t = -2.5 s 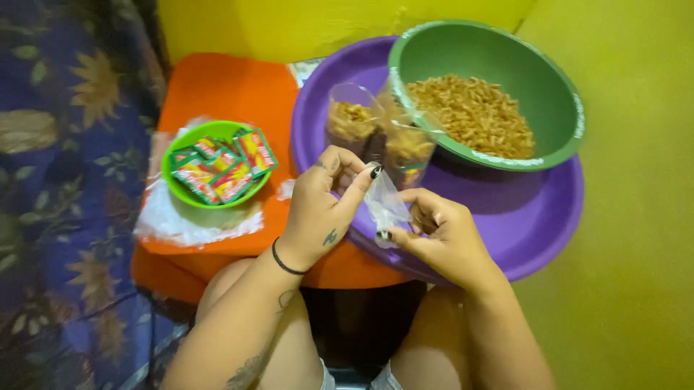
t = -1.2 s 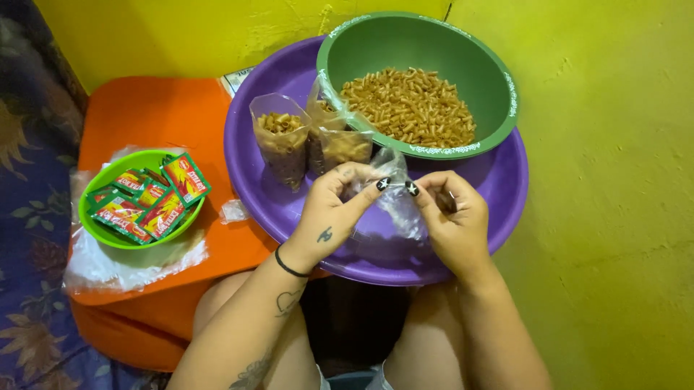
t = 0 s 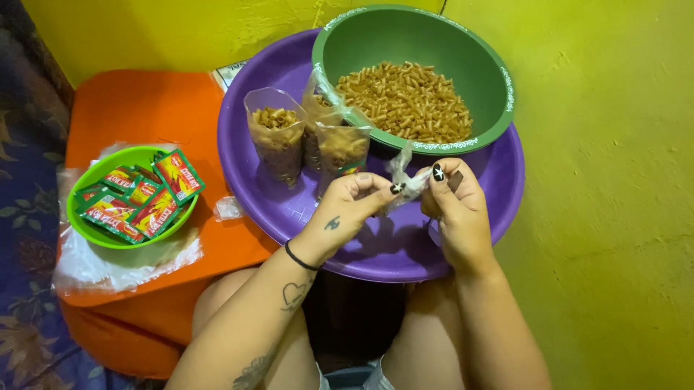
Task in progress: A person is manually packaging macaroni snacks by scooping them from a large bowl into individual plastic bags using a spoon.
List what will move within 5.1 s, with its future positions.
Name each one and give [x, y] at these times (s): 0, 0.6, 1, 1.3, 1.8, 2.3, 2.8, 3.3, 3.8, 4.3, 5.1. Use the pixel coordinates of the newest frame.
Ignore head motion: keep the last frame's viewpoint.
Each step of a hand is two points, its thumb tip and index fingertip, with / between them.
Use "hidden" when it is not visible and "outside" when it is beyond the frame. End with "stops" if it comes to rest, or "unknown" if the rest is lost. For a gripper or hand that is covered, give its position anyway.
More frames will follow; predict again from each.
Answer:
small clear plastic bag: [404, 182] [400, 189] [390, 186] [390, 188] [380, 190] [400, 198] [382, 204] [384, 197] [383, 201] [378, 199] [377, 202]
metal spoon: [453, 182] hidden hidden hidden hidden hidden hidden hidden [470, 222] [476, 217] [469, 205]
left hand: [395, 192]/[395, 192] [397, 200]/[390, 194] [377, 182]/[368, 178] [389, 189]/[370, 181] [354, 189]/[346, 166] [393, 210]/[391, 195] [363, 194]/[373, 195] [360, 195]/[380, 188] [360, 205]/[378, 191] [353, 204]/[371, 187] [353, 209]/[370, 196]
right hand: [435, 172]/[429, 176] [418, 177]/[415, 186] [382, 203]/[393, 188] [401, 184]/[402, 182] [395, 204]/[406, 183] [411, 211]/[421, 177] [388, 208]/[398, 193] [400, 204]/[405, 185] [400, 214]/[399, 199] [398, 202]/[399, 192] [405, 206]/[385, 196]

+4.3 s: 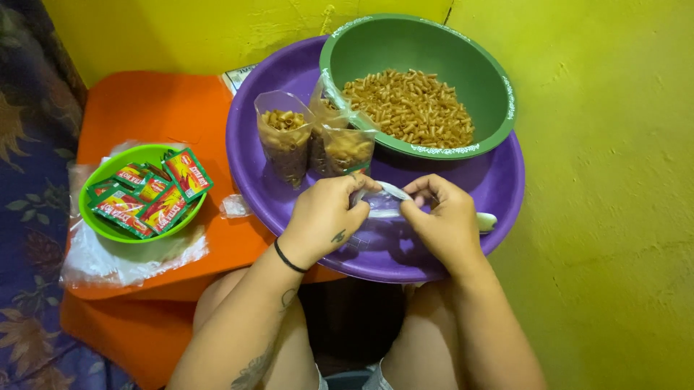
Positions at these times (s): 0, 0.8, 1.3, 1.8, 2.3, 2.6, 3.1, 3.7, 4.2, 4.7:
small clear plastic bag: [385, 202] [384, 203] [388, 201] [391, 199] [391, 209] [395, 206] [397, 211] stops
metal spoon: [480, 221] [474, 209] [465, 201] [455, 192] [528, 108] [474, 94] [489, 88] [422, 76] [410, 84] [484, 107]
left hand: [361, 205]/[378, 189] [361, 210]/[378, 197] [367, 202]/[384, 187] [361, 207]/[381, 187] [370, 212]/[389, 196] [374, 210]/[392, 193] [378, 213]/[393, 198] stops
right hand: [404, 204]/[405, 195] [411, 208]/[391, 198] [414, 209]/[402, 195] [447, 192]/[438, 161] [609, 64]/[573, 65] [533, 89]/[507, 95] [513, 89]/[507, 88] [443, 67]/[432, 71] [443, 77]/[428, 76] [509, 99]/[499, 105]

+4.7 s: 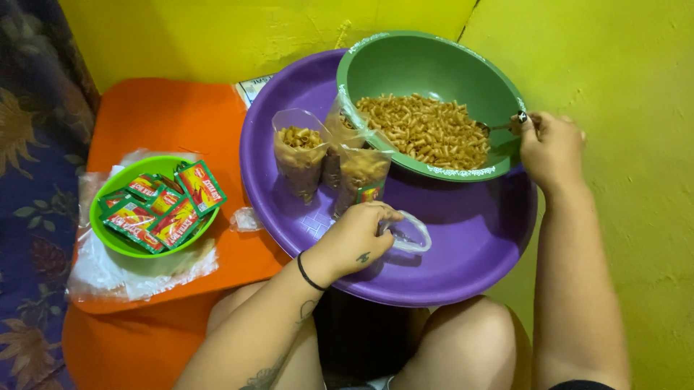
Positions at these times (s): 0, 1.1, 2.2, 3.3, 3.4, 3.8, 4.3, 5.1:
small clear plastic bag: [407, 233] [404, 231] [403, 233] [399, 249] [400, 249] [394, 252] [400, 241] [396, 253]
metal spoon: [499, 127] [465, 145] [488, 170] [414, 238] [412, 234] [407, 246] [429, 233] [420, 234]
left hand: [388, 233]/[403, 218] [387, 233]/[405, 213] [384, 232]/[401, 214] [382, 246]/[398, 232] [381, 245]/[389, 249] [383, 242]/[380, 237] [378, 234]/[378, 226] [379, 241]/[385, 232]
right hand: [525, 121]/[514, 125] [485, 135]/[475, 140] [518, 146]/[512, 150] [431, 247]/[425, 245] [436, 249]/[425, 241] [423, 250]/[418, 251] [437, 238]/[436, 238] [440, 238]/[437, 240]

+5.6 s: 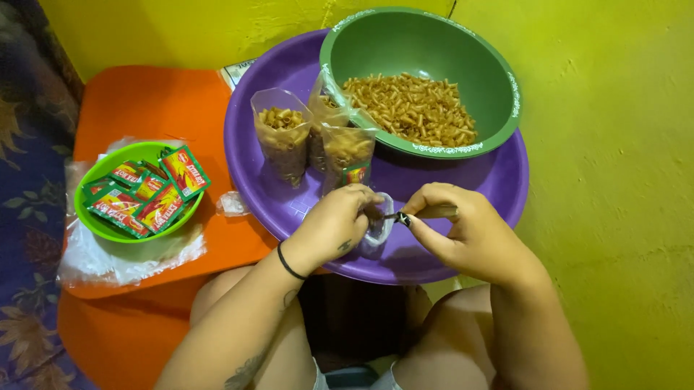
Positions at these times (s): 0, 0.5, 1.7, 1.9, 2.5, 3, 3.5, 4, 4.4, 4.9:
metal spoon: [396, 217] [477, 121] [476, 119] [464, 123] [483, 123] [427, 189] [393, 205] [410, 214] [406, 213] [403, 217]
left hand: [361, 213]/[380, 203] [364, 212]/[383, 195] [363, 214]/[382, 196] [364, 215]/[382, 198] [366, 214]/[379, 197] [361, 215]/[383, 196] [361, 215]/[374, 205] [368, 222]/[362, 211] [365, 224]/[377, 218] [359, 218]/[374, 214]
right hand: [411, 223]/[406, 223] [502, 115]/[498, 119] [500, 117]/[493, 116] [484, 119]/[475, 119] [509, 110]/[504, 112] [442, 174]/[442, 168] [411, 202]/[404, 200] [409, 218]/[406, 225] [422, 213]/[418, 220] [406, 222]/[402, 225]

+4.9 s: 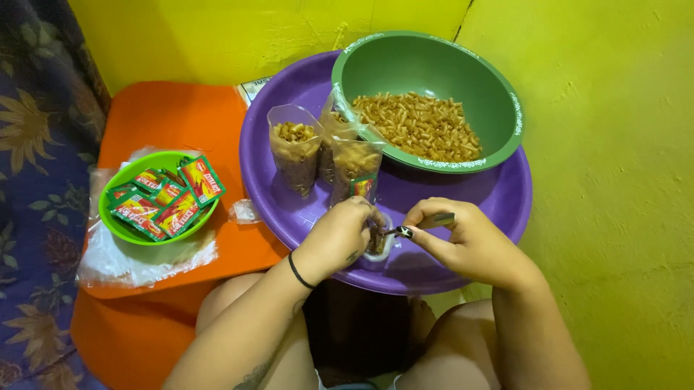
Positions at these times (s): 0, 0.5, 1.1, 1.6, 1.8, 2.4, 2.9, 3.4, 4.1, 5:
small clear plastic bag: [380, 239] [381, 239] [383, 234] [383, 230] [387, 224] [389, 223] [391, 222] [388, 226] [394, 222] [396, 218]
metal spoon: [408, 227] [406, 227] [411, 222] [414, 221] [420, 210] [412, 210] [418, 209] [417, 212] [440, 189] [474, 149]
left hand: [365, 228]/[379, 225] [364, 227]/[382, 225] [368, 228]/[384, 220] [364, 224]/[386, 213] [367, 220]/[390, 206] [371, 215]/[385, 208] [374, 216]/[384, 211] [369, 218]/[384, 213] [373, 217]/[390, 205] [377, 218]/[399, 202]
right hand: [410, 232]/[406, 235] [413, 227]/[410, 233] [413, 223]/[411, 229] [418, 220]/[416, 227] [429, 211]/[426, 215] [417, 214]/[414, 219] [422, 212]/[419, 219] [418, 213]/[415, 221] [441, 188]/[441, 188] [503, 130]/[487, 146]

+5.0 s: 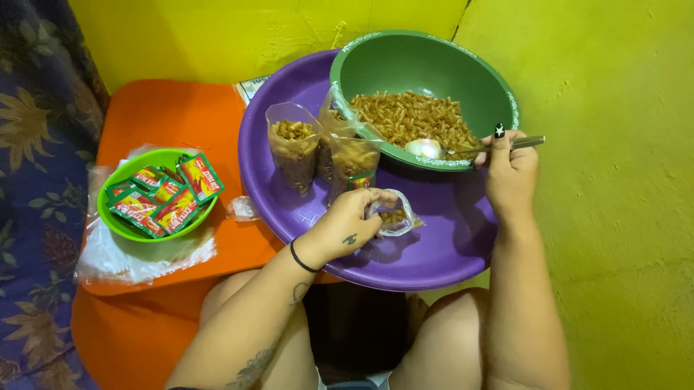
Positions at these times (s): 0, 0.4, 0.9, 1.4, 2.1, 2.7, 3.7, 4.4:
metal spoon: [473, 147] [478, 146] [481, 136] [464, 141] [478, 144] [433, 194] [422, 203] [428, 203]
left hand: [376, 216]/[398, 200] [376, 219]/[396, 203] [378, 221]/[396, 202] [375, 220]/[393, 202] [374, 221]/[393, 204] [379, 222]/[390, 205] [370, 216]/[382, 210] [372, 218]/[381, 204]
right hand: [501, 128]/[485, 144] [510, 127]/[495, 140] [510, 130]/[493, 134] [485, 130]/[469, 139] [507, 124]/[493, 137] [450, 173]/[445, 178] [429, 201]/[425, 205] [432, 200]/[431, 205]

